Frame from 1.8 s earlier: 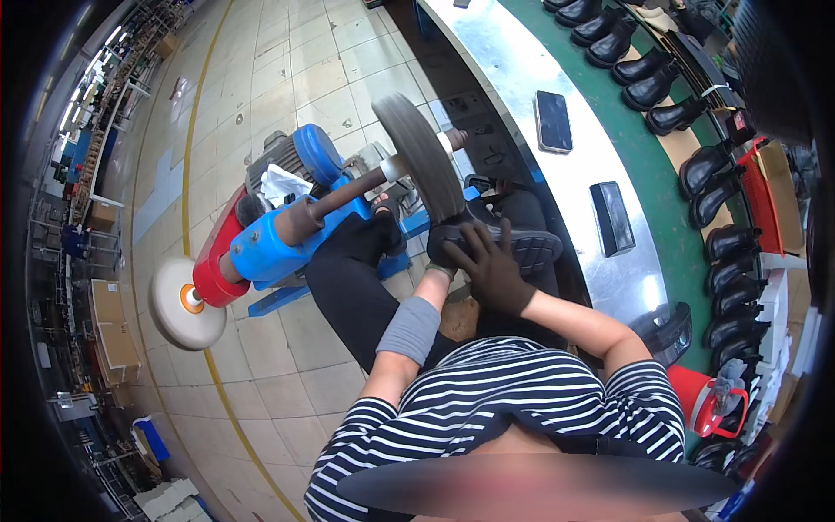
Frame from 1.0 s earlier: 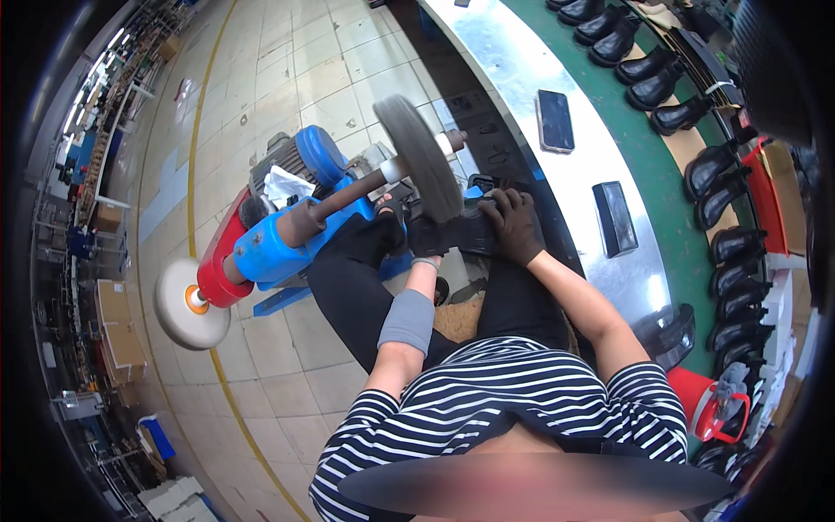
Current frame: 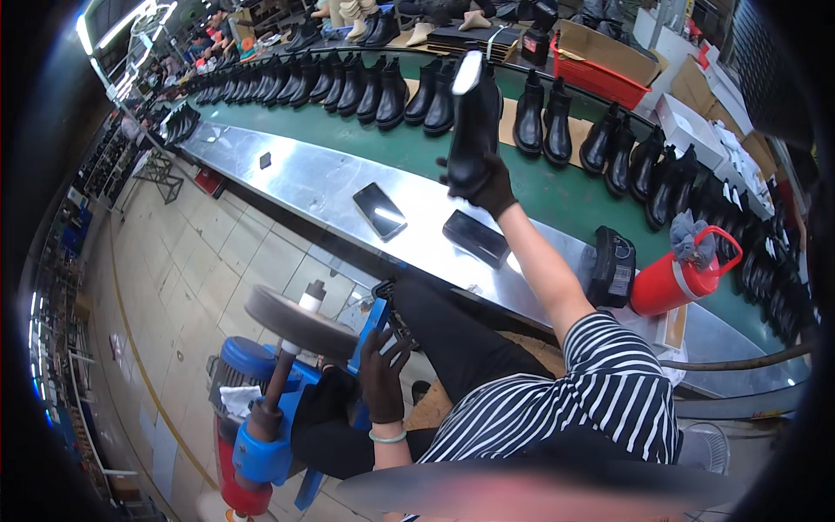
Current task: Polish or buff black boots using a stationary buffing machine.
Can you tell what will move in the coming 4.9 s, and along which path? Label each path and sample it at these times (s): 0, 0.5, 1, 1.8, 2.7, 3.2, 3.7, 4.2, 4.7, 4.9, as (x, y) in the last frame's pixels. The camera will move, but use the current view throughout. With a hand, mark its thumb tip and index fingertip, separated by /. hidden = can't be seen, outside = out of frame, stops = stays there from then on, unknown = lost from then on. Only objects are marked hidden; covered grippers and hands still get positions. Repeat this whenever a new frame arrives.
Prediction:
black boot with white tag: (472, 124) (503, 121) stops
black ankle boot: (476, 103) (476, 103) (474, 106) (457, 144) (391, 351) (372, 353) (377, 344) (381, 356) (388, 327) (370, 335)
left hand: (378, 356)/(373, 330) (372, 358)/(379, 350) (373, 364)/(382, 363) (386, 346)/(396, 343) (354, 344)/(357, 330) (360, 349)/(368, 335) (343, 341)/(355, 324) (340, 347)/(348, 331) (346, 342)/(359, 325) (329, 342)/(345, 321)
right hand: (489, 161)/(455, 155) (463, 150)/(457, 146) (467, 110)/(464, 115) (472, 122)/(462, 115) (359, 311)/(352, 325) (349, 285)/(339, 307) (365, 266)/(346, 294) (349, 301)/(338, 327) (407, 350)/(399, 335) (378, 332)/(373, 344)

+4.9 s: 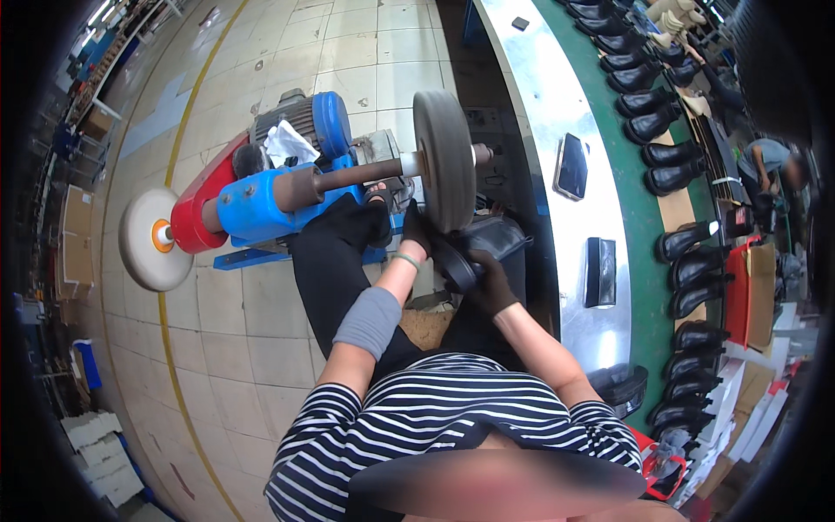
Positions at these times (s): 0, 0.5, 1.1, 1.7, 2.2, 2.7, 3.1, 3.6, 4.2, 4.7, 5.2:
black ankle boot: (476, 251) (489, 276) (431, 247) (504, 261) (451, 252) (454, 260) (425, 254) (455, 261) (488, 259) (484, 228) (491, 246)
left hand: (413, 201)/(441, 201) (435, 210)/(470, 211) (415, 207)/(437, 204) (452, 232)/(464, 231) (447, 257)/(452, 240) (432, 236)/(441, 234) (404, 231)/(412, 225) (436, 261)/(442, 253) (464, 239)/(473, 233) (458, 218)/(474, 214) (457, 214)/(476, 211)
right hand: (479, 253)/(462, 255) (486, 325)/(497, 293) (457, 287)/(445, 241) (542, 308)/(541, 271) (478, 230)/(472, 223) (479, 183)/(458, 193) (441, 176)/(429, 190) (465, 179)/(443, 193) (511, 206)/(514, 198) (471, 245)/(488, 206) (504, 287)/(521, 254)

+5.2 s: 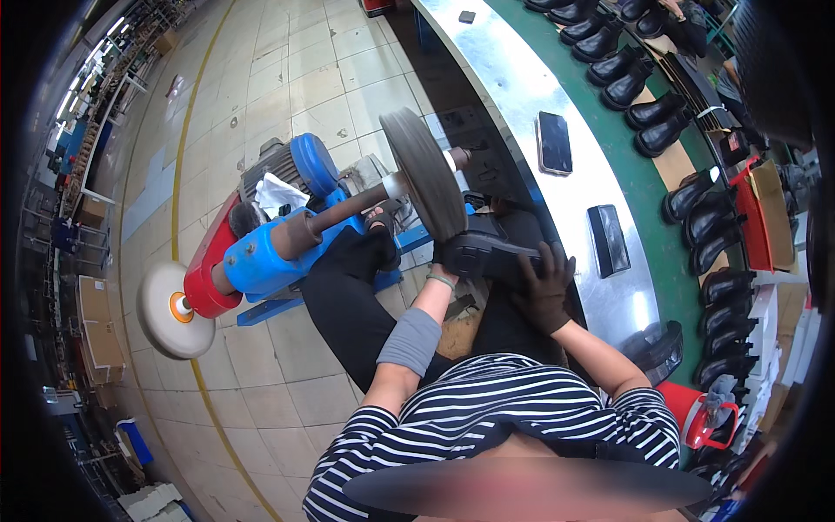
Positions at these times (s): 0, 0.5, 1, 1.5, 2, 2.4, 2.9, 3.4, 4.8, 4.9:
black ankle boot: (489, 253) (459, 244) (461, 257) (495, 247) (490, 236) (620, 187) (680, 168) stops
black rectangular polishing wax block: (607, 240) (607, 240) (607, 240) (607, 240) (607, 240) (607, 240) (607, 240) (631, 193) (462, 237) (457, 237)
left hand: (450, 227)/(468, 219) (400, 230)/(418, 217) (405, 240)/(429, 230) (426, 220)/(438, 210) (417, 236)/(446, 220) (517, 269)/(545, 233) (503, 271)/(510, 263) (489, 263)/(494, 261) (437, 233)/(452, 235) (432, 235)/(446, 237)
right hand: (513, 289)/(520, 254) (482, 240)/(479, 216) (495, 256)/(494, 243) (518, 269)/(551, 238) (515, 277)/(543, 226) (622, 231)/(602, 193) (602, 206)/(634, 193) (614, 200)/(628, 191) (444, 248)/(450, 226) (438, 250)/(443, 228)

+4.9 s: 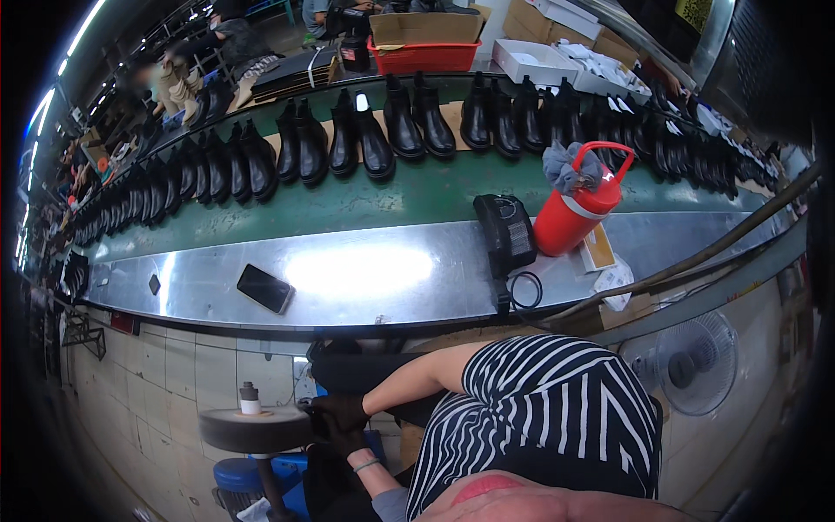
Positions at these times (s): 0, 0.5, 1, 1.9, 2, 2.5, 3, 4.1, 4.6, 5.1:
black ankle boot: (312, 144) (312, 144) (312, 144) (312, 144) (312, 144) (312, 144) (312, 144) (364, 82) (305, 242) (356, 410)
black rectangular polishing wax block: (320, 415) (317, 409) (312, 380) (380, 265) (386, 261) (386, 255) (389, 257) (383, 262) stops
left hand: (325, 417)/(332, 403) (322, 420)/(318, 412) (325, 417)/(308, 404) (425, 424)/(406, 406) (426, 430)/(407, 412) (451, 421)/(405, 394) (448, 422)/(404, 398) (441, 425)/(414, 413) (369, 412)/(362, 401) (313, 419)/(310, 406)
right hand: (333, 425)/(316, 412) (331, 423)/(312, 409) (312, 401)/(302, 373) (376, 277)/(358, 246) (376, 277)/(352, 244) (382, 265)/(356, 231) (383, 268)/(358, 234) (318, 161)/(319, 156) (334, 193)/(322, 196) (290, 392)/(296, 408)

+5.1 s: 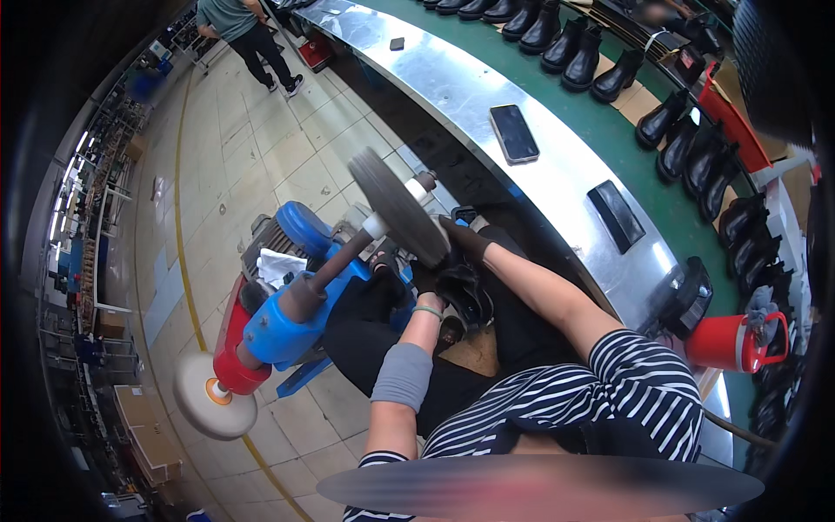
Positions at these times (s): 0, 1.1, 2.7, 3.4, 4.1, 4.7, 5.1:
black ankle boot: (459, 284) (454, 289) (475, 269) (482, 292) (464, 286) (439, 288) (440, 283)
left hand: (423, 255)/(430, 245) (419, 264)/(435, 254) (423, 259)/(447, 245) (435, 254)/(441, 245) (433, 288)/(451, 280) (412, 273)/(424, 265) (419, 282)/(412, 270)
right hand: (432, 220)/(418, 234) (437, 219)/(420, 231) (504, 303)/(479, 257) (513, 316)/(473, 277) (486, 267)/(478, 261) (429, 231)/(428, 243) (425, 212)/(411, 227)

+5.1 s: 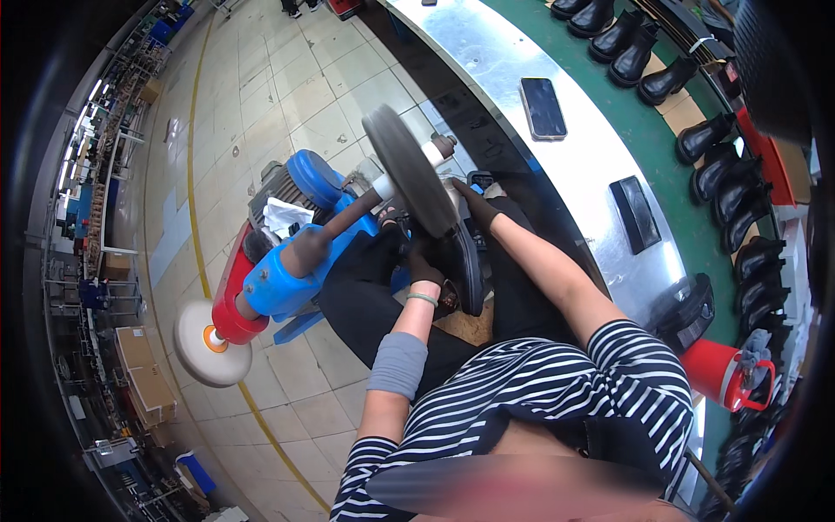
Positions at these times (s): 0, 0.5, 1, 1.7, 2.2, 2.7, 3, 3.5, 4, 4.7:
black ankle boot: (457, 254) (482, 259) (501, 248) (492, 231) (485, 238) (513, 241) (606, 202) (739, 130) (713, 109) (713, 109)
black ankle boot: (665, 81) (665, 81) (665, 81) (665, 81) (665, 81) (665, 81) (665, 81) (665, 81) (675, 82) (723, 77)
left hand: (435, 249)/(429, 235) (462, 258)/(461, 245) (447, 249)/(461, 241) (442, 213)/(460, 204) (434, 217)/(452, 209) (428, 240)/(446, 221) (501, 290)/(534, 255) (527, 252)/(532, 250) (517, 267)/(520, 268) (509, 261)/(516, 262)
right hand: (452, 178)/(435, 190) (477, 182)/(458, 192) (492, 242)/(504, 187) (531, 239)/(527, 207) (520, 237)/(518, 211) (540, 262)/(543, 205) (569, 249)/(559, 199) (687, 119)/(696, 119) (661, 102)/(653, 102) (698, 120)/(693, 106)

